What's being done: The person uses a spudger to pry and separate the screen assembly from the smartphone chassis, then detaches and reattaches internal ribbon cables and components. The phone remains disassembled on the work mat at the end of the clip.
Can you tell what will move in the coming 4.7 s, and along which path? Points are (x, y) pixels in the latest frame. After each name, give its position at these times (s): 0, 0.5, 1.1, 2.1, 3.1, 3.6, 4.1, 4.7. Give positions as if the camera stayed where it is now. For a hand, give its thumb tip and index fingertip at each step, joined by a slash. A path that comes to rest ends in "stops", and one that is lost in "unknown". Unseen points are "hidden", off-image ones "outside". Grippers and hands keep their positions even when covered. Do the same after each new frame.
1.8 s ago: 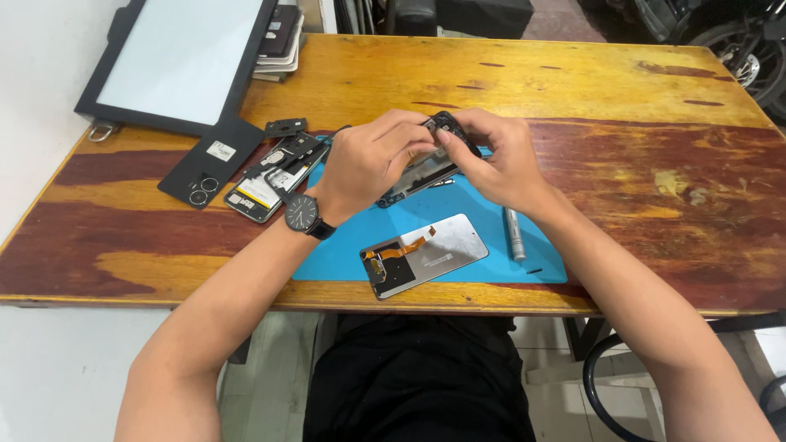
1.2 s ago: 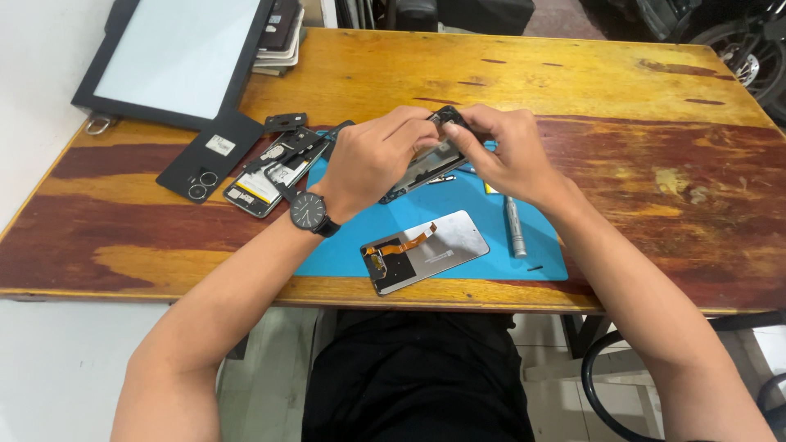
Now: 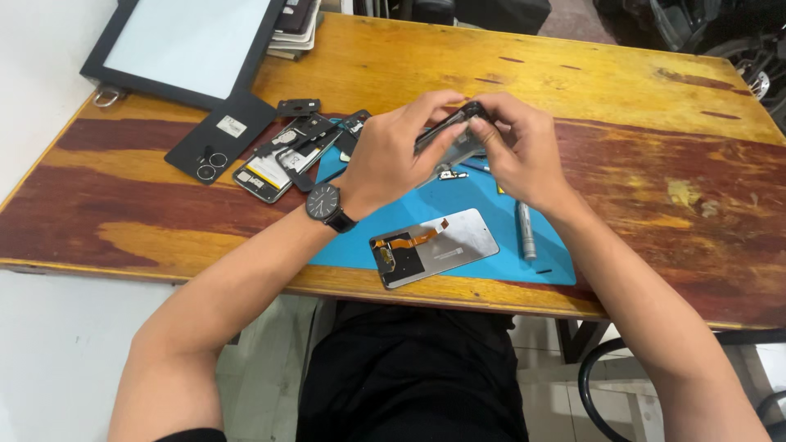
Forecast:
open smartphone chassis: (452, 145) (435, 152) (435, 151) (431, 154) (425, 151) (441, 150) stops
left hand: (459, 129)/(455, 97) (448, 122)/(446, 107) (450, 117)/(449, 111) (443, 113)/(445, 102) (439, 114)/(443, 105) (447, 120)/(446, 107) stops

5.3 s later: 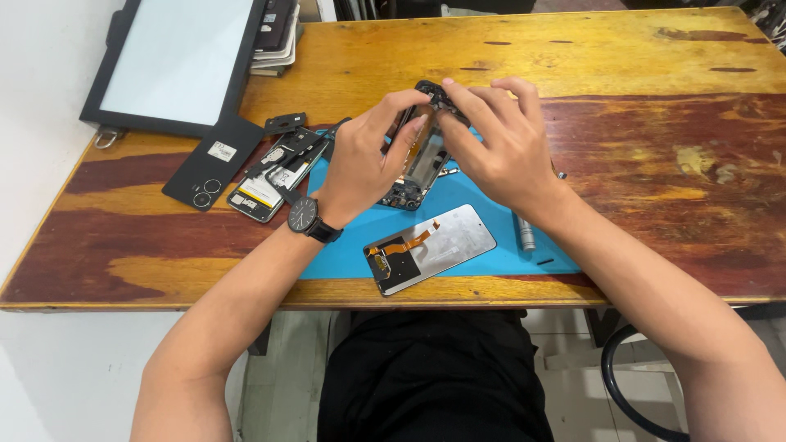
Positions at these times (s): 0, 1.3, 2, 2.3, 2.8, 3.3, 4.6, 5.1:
left hand: (422, 120)/(422, 95) (426, 125)/(430, 117) (424, 125)/(426, 117) (425, 124)/(428, 117) (423, 124)/(426, 115) (421, 120)/(422, 116) (419, 122)/(424, 120) (411, 114)/(413, 122)
right hand: (449, 132)/(446, 113) (446, 118)/(462, 111) (447, 110)/(448, 93) (452, 106)/(456, 99) (456, 107)/(455, 100) (462, 114)/(450, 100) (449, 128)/(434, 116) (439, 131)/(419, 116)

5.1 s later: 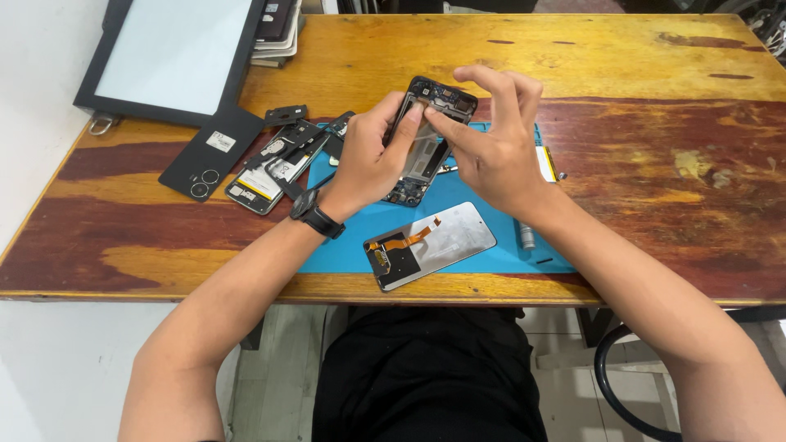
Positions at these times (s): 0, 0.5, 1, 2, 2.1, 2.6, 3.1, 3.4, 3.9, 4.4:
open smartphone chassis: (424, 142) (421, 142) (414, 153) (412, 157) (413, 159) (414, 159) (413, 155) stops
left hand: (418, 110)/(419, 118) (418, 109)/(419, 118) (418, 113)/(425, 117) (422, 125)/(424, 114) (423, 128)/(423, 118) (427, 127)/(417, 120) stops
right hand: (445, 128)/(427, 112) (443, 142)/(429, 121) (442, 153)/(427, 125) (440, 151)/(426, 113) (441, 147)/(427, 114) (442, 142)/(425, 115) stops

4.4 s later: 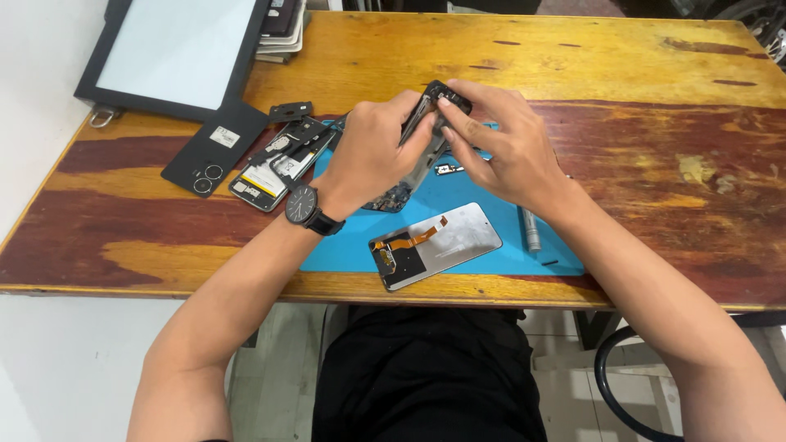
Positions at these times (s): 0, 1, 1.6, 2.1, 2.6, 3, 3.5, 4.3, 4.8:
open smartphone chassis: (421, 149) (413, 158) (438, 149) stops
left hand: (433, 118)/(428, 109) (430, 122)/(420, 118) (436, 130)/(435, 120) (438, 140)/(439, 125) (428, 116)/(427, 108) (430, 120)/(429, 109) (432, 116)/(433, 106) (434, 111)/(439, 97) (431, 116)/(436, 93)
right hand: (448, 133)/(438, 104) (452, 134)/(434, 104) (448, 131)/(455, 86) (447, 123)/(453, 115) (449, 123)/(455, 121) (450, 123)/(454, 120) (447, 121)/(452, 118) (449, 115)/(448, 106) (452, 113)/(452, 103)

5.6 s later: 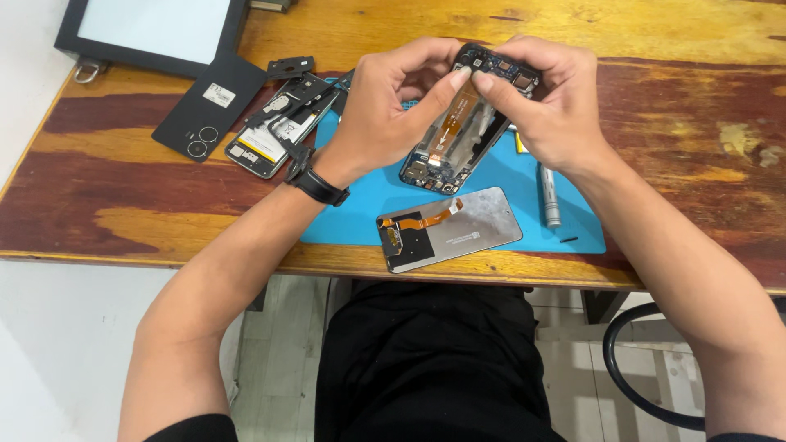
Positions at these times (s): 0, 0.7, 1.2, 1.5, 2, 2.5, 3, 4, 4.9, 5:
left hand: (461, 80)/(470, 55) (462, 85)/(468, 49) (464, 87)/(468, 57) (470, 91)/(471, 61) (475, 93)/(478, 69) (476, 90)/(476, 61) (479, 97)/(486, 57) (464, 82)/(468, 49) (466, 83)/(470, 59) (467, 85)/(471, 60)
right hand: (480, 81)/(482, 70) (478, 80)/(481, 63) (482, 79)/(484, 71) (482, 79)/(484, 72) (487, 76)/(492, 74) (489, 69)/(489, 68) (494, 82)/(499, 55) (483, 94)/(498, 72) (493, 91)/(504, 73) (493, 85)/(503, 69)

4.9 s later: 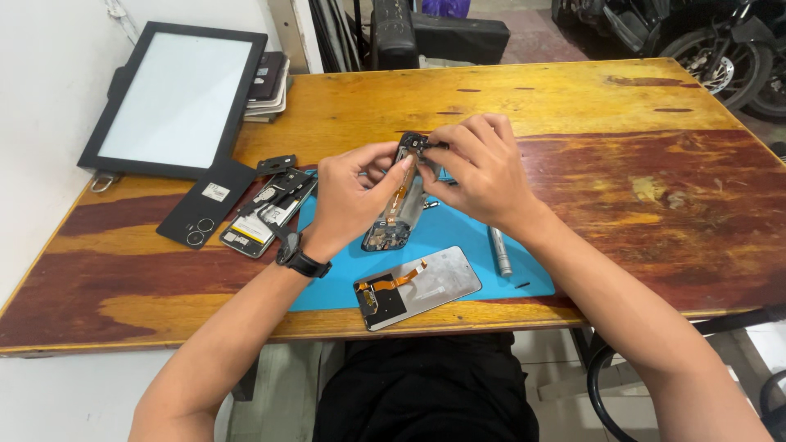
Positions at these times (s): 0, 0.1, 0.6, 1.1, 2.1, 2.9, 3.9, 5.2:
open smartphone chassis: (400, 194) (402, 195) (400, 194) (410, 195) (412, 198) (378, 185) (362, 199) (360, 209)
small black and silver phone component: (431, 205) (431, 205) (431, 205) (431, 205) (431, 205) (431, 205) (413, 203) (399, 172)
left hand: (406, 164)/(407, 146) (407, 165)/(408, 147) (405, 164)/(405, 149) (409, 169)/(408, 157) (418, 177)/(412, 165) (368, 147)/(376, 146) (386, 171)/(384, 162) (383, 185)/(380, 168)
right hand: (428, 168)/(431, 155) (427, 164)/(431, 153) (428, 159)/(433, 154) (419, 157)/(423, 143) (424, 162)/(427, 151) (447, 151)/(460, 154) (417, 211)/(415, 198) (410, 174)/(405, 153)

